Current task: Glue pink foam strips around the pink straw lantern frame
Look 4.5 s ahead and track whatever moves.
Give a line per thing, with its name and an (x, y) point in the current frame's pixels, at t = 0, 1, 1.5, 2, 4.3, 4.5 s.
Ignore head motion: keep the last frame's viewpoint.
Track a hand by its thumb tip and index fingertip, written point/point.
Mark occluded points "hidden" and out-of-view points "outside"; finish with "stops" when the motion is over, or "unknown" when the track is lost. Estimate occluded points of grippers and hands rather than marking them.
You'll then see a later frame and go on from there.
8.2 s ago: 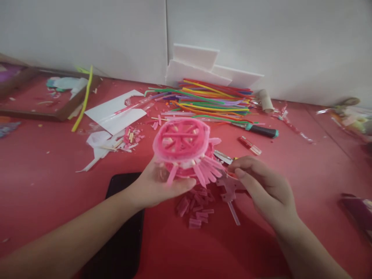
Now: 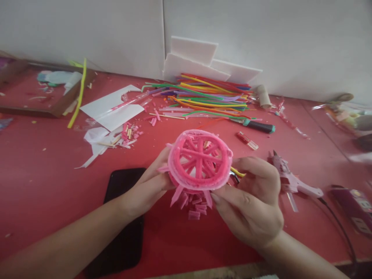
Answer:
pink straw lantern frame: (199, 164) (200, 164) (199, 164) (189, 155) (183, 147) (184, 146)
pink hot glue gun: (290, 181) (290, 181) (290, 181) (290, 181) hidden (257, 199)
left hand: (183, 174)/(190, 151) (185, 173)/(191, 150) (183, 169)/(198, 167) (204, 202)/(202, 171) (193, 174)/(174, 140) (192, 175)/(173, 140)
right hand: (217, 185)/(208, 186) (224, 189)/(215, 185) (216, 193)/(215, 169) (212, 191)/(209, 169) unknown

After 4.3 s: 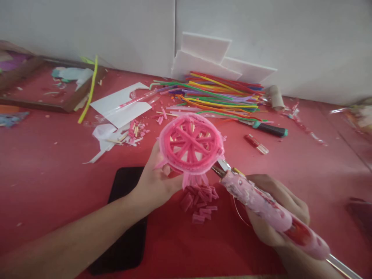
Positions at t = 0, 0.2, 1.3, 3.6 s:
pink hot glue gun: hidden (267, 208) (262, 188) (289, 196)

